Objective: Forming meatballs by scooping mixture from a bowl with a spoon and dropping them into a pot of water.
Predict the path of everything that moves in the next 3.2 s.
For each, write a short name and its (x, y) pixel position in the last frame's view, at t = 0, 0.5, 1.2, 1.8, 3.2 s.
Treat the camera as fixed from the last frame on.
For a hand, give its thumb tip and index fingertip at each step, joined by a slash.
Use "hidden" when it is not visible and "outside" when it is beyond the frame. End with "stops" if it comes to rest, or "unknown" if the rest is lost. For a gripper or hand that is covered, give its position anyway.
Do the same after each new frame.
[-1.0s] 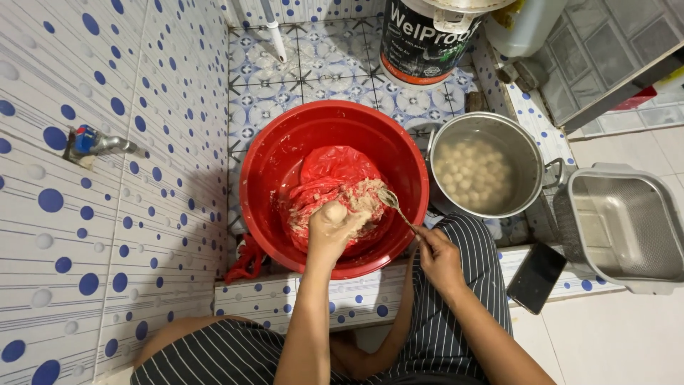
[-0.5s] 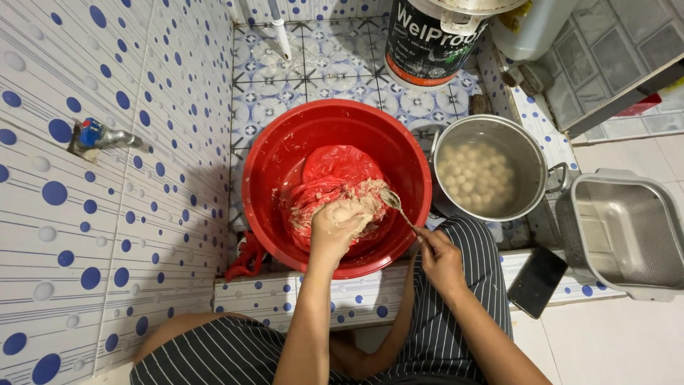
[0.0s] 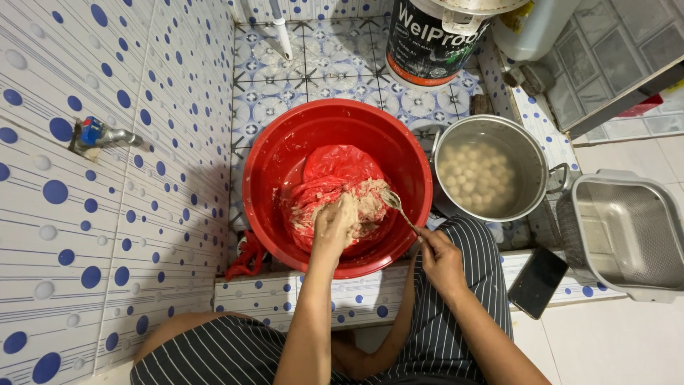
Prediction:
metal spoon: (402, 213) (402, 213) (386, 212) (366, 223) (495, 191)
left hand: (356, 206)/(356, 213) (364, 218)/(357, 217) (372, 219)/(361, 211) (366, 225)/(357, 224) (366, 225)/(363, 223)
right hand: (421, 239)/(416, 229) (421, 240)/(416, 230) (417, 241)/(403, 226) (398, 248)/(385, 238) (506, 219)/(502, 212)

